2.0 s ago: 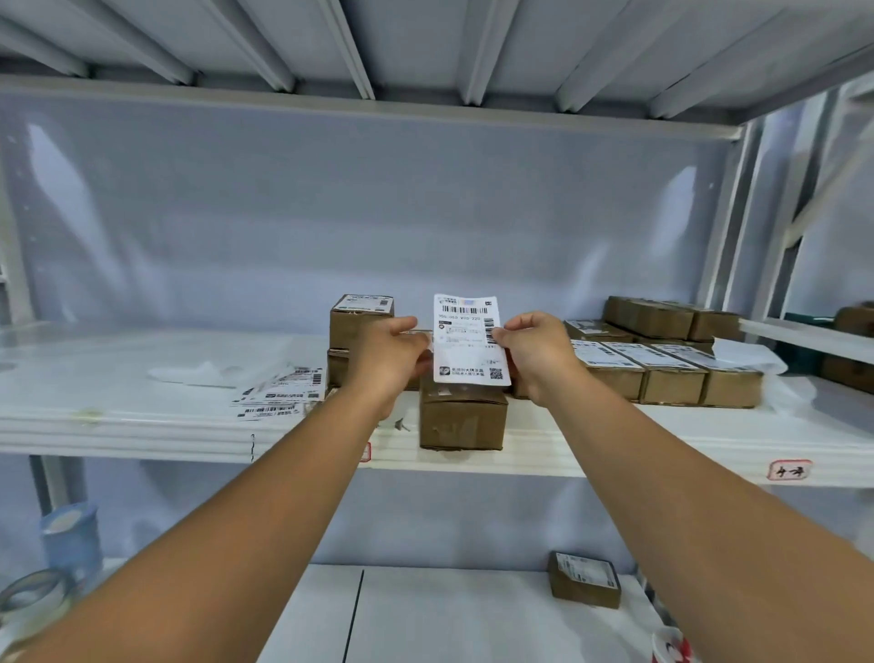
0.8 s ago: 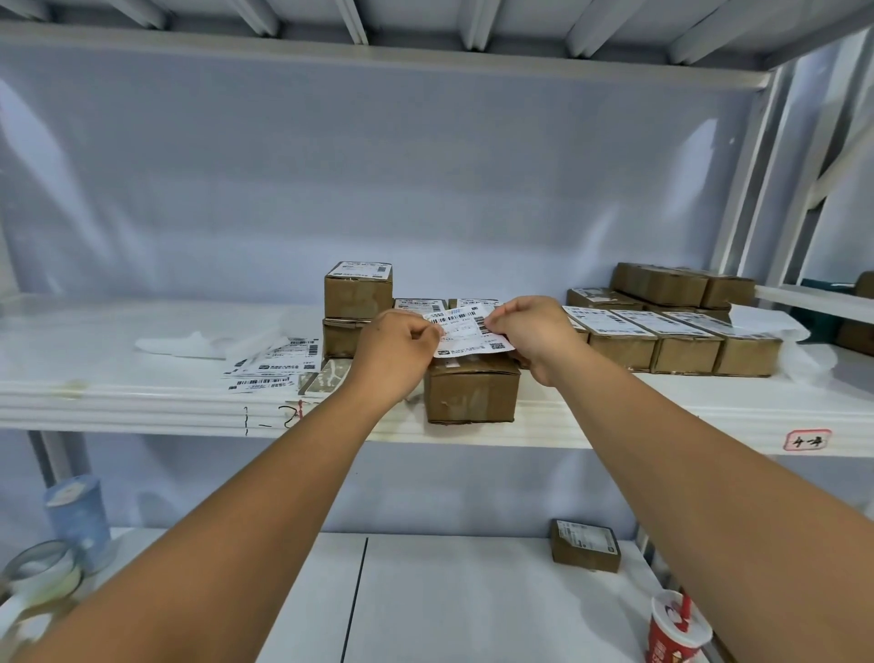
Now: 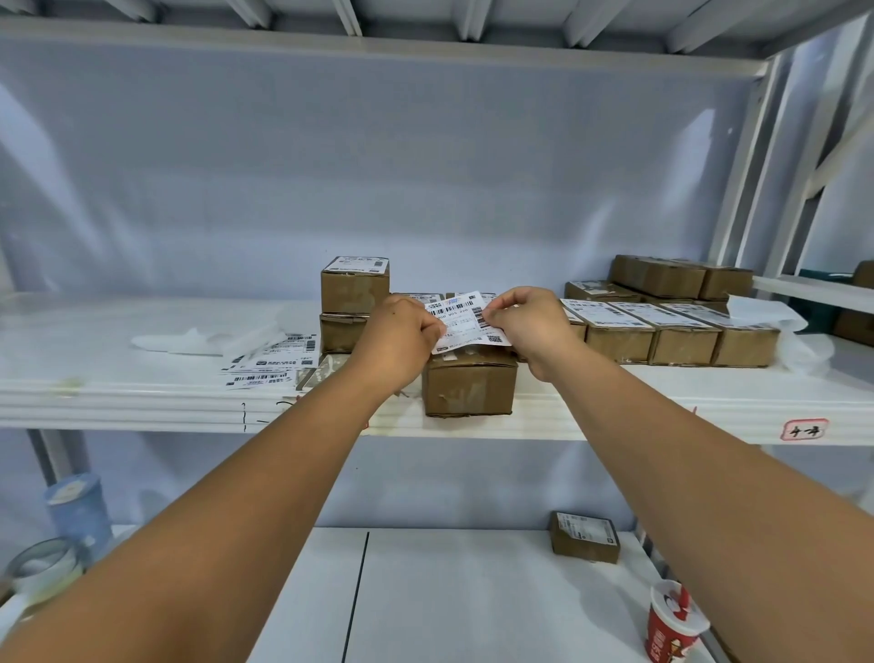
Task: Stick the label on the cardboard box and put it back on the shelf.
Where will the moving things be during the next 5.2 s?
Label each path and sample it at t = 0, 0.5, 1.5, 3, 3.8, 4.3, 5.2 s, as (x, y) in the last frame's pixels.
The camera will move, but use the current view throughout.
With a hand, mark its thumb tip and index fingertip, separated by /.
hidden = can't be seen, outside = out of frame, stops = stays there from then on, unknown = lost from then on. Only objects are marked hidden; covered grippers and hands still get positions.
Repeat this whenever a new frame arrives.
small brown cardboard box: (468, 381) (468, 381) (468, 381) (468, 381) (468, 381) (468, 386) (477, 364)
white printed shipping label: (464, 321) (464, 321) (465, 323) (468, 341) (471, 350) (473, 342) (471, 341)
left hand: (438, 317)/(431, 347) (442, 316)/(434, 341) (445, 329)/(426, 349) (441, 330)/(455, 330) (460, 316)/(459, 331) (463, 321)/(433, 298) (488, 407)/(436, 306)
right hand: (484, 313)/(484, 310) (481, 307)/(482, 309) (478, 321)/(480, 313) (479, 333)/(475, 331) (474, 328)/(450, 326) (478, 330)/(467, 311) (492, 313)/(492, 301)

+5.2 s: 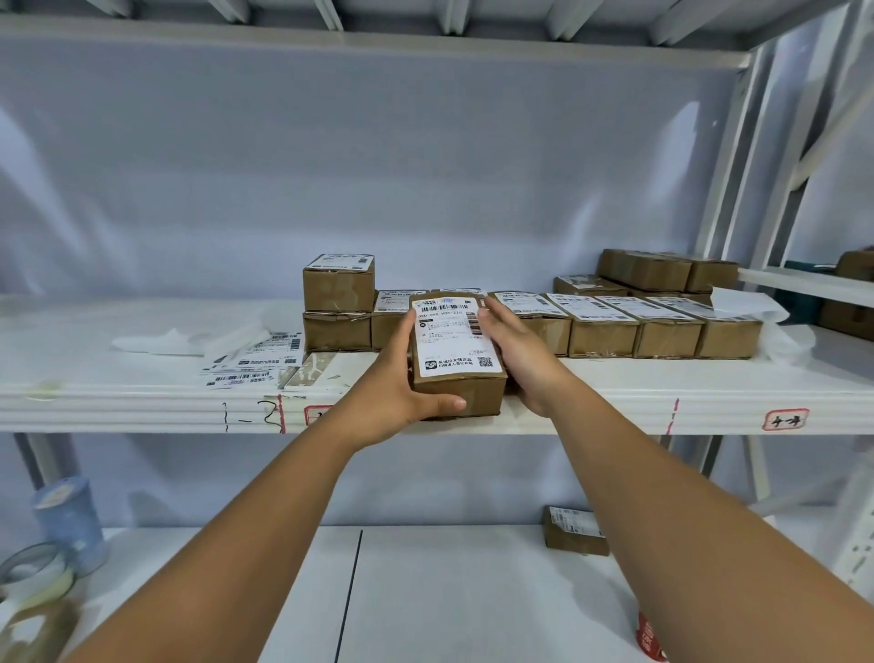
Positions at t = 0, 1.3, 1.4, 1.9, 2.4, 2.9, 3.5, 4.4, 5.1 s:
small brown cardboard box: (457, 360) (411, 283) (411, 283) (411, 283) (401, 286) stops
white printed shipping label: (453, 336) (409, 263) stops
cardboard box with torn label residue: (590, 286) (590, 286) (590, 286) (590, 286) (590, 286) (590, 286) (590, 286) (577, 286) (580, 262)
left hand: (469, 402)/(418, 302) (388, 298)/(374, 259) (389, 304)/(383, 266) (380, 305)/(341, 254) (382, 306)/(368, 252) (393, 329)/(409, 295) (482, 290)/(494, 261) (527, 290)/(526, 293) (526, 287)/(524, 288)
right hand: (474, 309)/(475, 296) (456, 300)/(463, 266) (456, 306)/(461, 286) (450, 317)/(440, 298) (441, 328)/(438, 289) (443, 327)/(433, 308) (518, 294)/(510, 285) (572, 297)/(604, 291) (576, 261)/(610, 245)

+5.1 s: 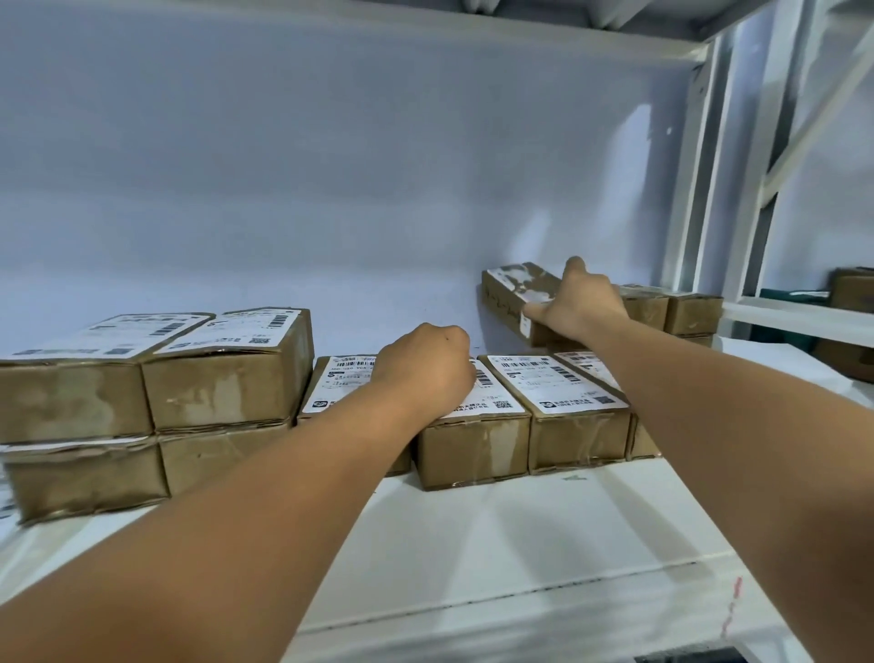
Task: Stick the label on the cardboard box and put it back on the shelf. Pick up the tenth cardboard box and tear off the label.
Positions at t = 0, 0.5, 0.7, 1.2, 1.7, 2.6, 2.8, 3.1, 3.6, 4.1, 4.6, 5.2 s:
cardboard box with torn label residue: (530, 303) (488, 276) (460, 346) (328, 596) (327, 575) stops
left hand: (457, 351)/(455, 350) (539, 355)/(459, 247) (513, 414)/(427, 282) outside/(234, 552) (220, 642)/(227, 560) outside outside outside outside outside outside outside
right hand: (526, 304)/(567, 280) (494, 254)/(556, 251) (428, 308)/(518, 300) (372, 482)/(343, 470) (327, 515)/(303, 492) outside outside outside outside outside outside outside

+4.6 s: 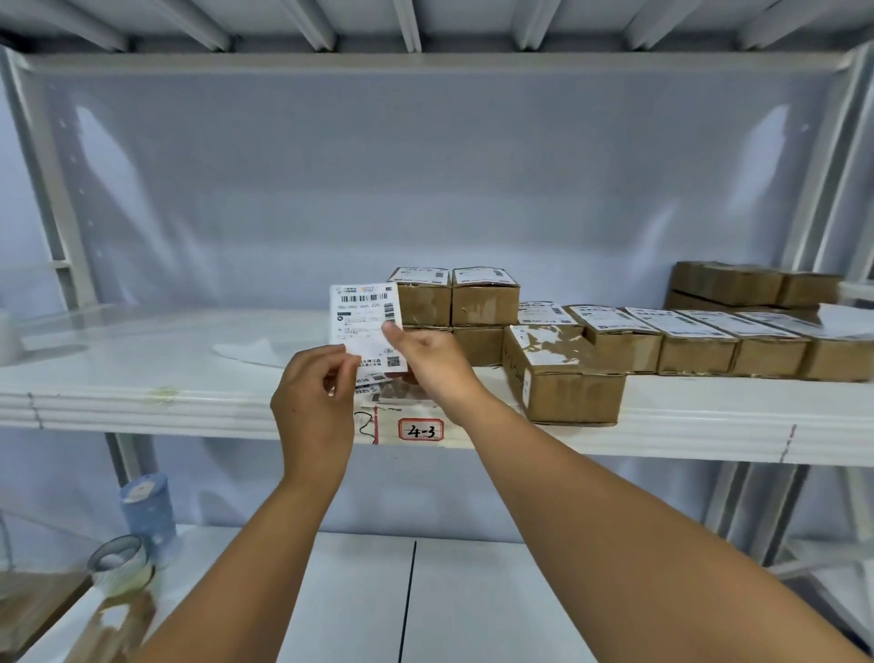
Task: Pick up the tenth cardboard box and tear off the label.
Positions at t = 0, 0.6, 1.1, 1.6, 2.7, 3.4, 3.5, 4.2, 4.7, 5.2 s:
white printed shipping label: (367, 328) (463, 324) (585, 299) (630, 320) (633, 332) (634, 344) (629, 350) (630, 318) (669, 238) (393, 267)
translucent label backing paper: hidden hidden hidden hidden hidden (546, 287) (544, 288) (516, 312) (396, 331) (303, 320)
left hand: (345, 359)/(353, 357) (414, 336)/(420, 323) (500, 274)/(516, 274) (548, 292)/(573, 301) (558, 304)/(567, 314) (565, 315)/(580, 334) (554, 320)/(574, 335) (477, 334)/(490, 345) (391, 349)/(395, 341) (308, 349)/(299, 326)
right hand: (379, 319)/(385, 358) (463, 298)/(452, 293) (571, 264)/(552, 255) (600, 280)/(582, 269) (575, 276)/(578, 283) (575, 305)/(574, 319) (573, 304)/(572, 320) (625, 293)/(617, 302) (661, 243)/(650, 246) (424, 285)/(424, 275)

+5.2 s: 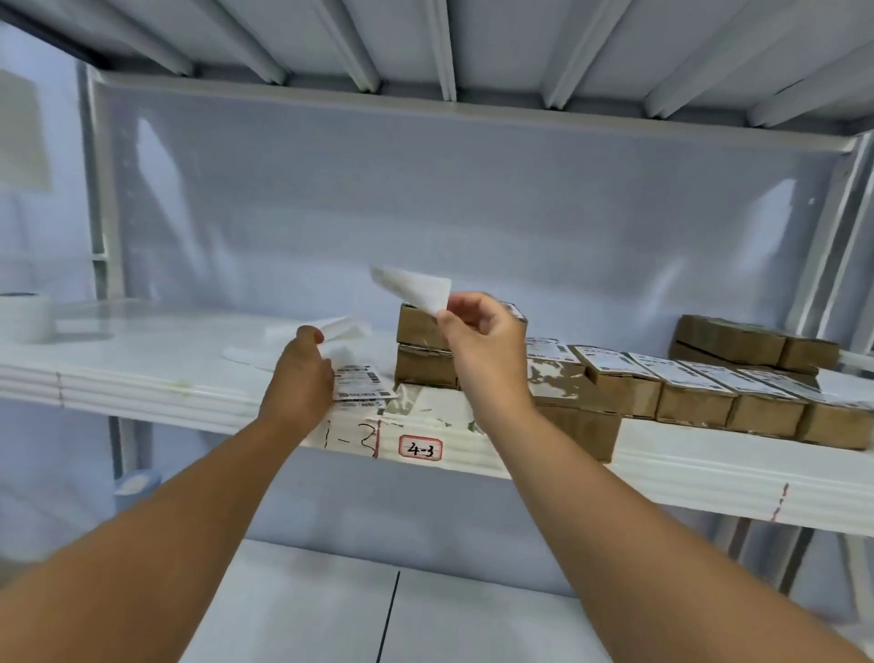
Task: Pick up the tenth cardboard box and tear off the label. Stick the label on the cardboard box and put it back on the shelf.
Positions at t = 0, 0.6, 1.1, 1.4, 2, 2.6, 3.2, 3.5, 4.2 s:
white printed shipping label: (414, 288) (388, 335) (424, 328) (453, 373) (536, 404) (573, 332) (564, 358) (560, 362) (564, 370)
translucent label backing paper: (320, 331) (309, 349) (278, 358) stops
left hand: (321, 359)/(315, 336) (317, 373)/(306, 358) (337, 335)/(355, 318) (465, 319)/(481, 312) (524, 360)/(529, 364) (540, 333)/(544, 327) (531, 364)/(537, 362) (527, 362)/(531, 366) (551, 371)/(537, 362)
right hand: (438, 309)/(439, 300) (400, 350)/(391, 352) (456, 335)/(448, 343) (504, 356)/(493, 358) (569, 344)/(560, 344) (606, 345)/(615, 326) (595, 370)/(583, 367) (587, 371)/(582, 363) (587, 369)/(577, 375)

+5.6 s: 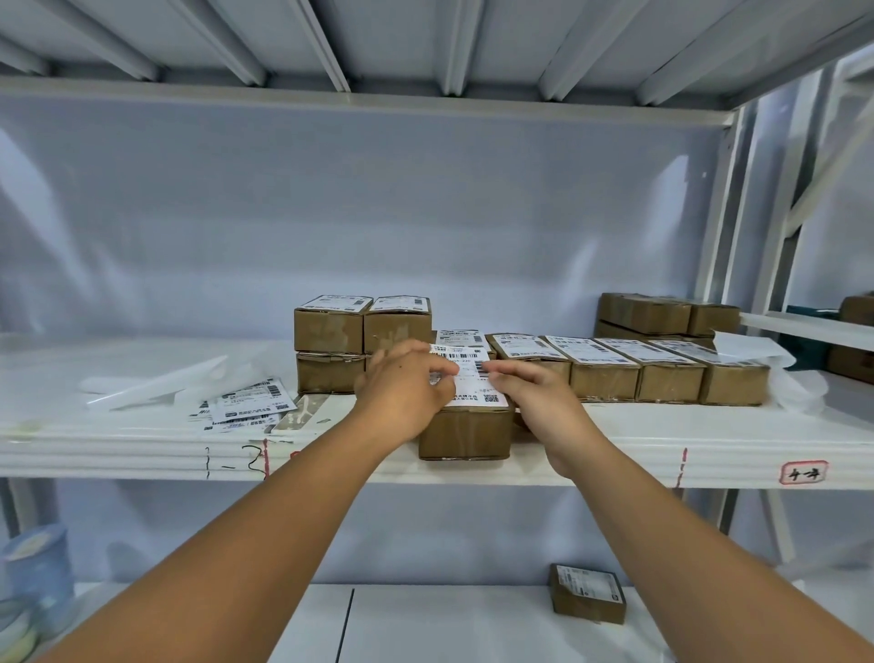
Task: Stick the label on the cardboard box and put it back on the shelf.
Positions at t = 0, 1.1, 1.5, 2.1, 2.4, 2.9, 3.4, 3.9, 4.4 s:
cardboard box with torn label residue: (466, 414) (454, 402) (445, 384) (462, 358) (487, 327) (473, 311) (464, 324) stops
white printed shipping label: (468, 377) (452, 373) (444, 362) (466, 343) (486, 315) (474, 290) (462, 303) stops
left hand: (449, 371)/(459, 361) (419, 346)/(418, 343) (413, 350)/(408, 325) (443, 357)/(420, 312) (459, 381)/(422, 328) (424, 370)/(424, 349) (423, 377)/(433, 375) (488, 380)/(504, 381) (594, 339)/(596, 327)
right hand: (487, 372)/(477, 364) (483, 340)/(461, 358) (477, 378)/(472, 339) (460, 391)/(487, 333) (487, 351)/(517, 321) (482, 296)/(492, 309) (474, 313)/(490, 332) (562, 325)/(548, 331) (645, 325)/(633, 322)

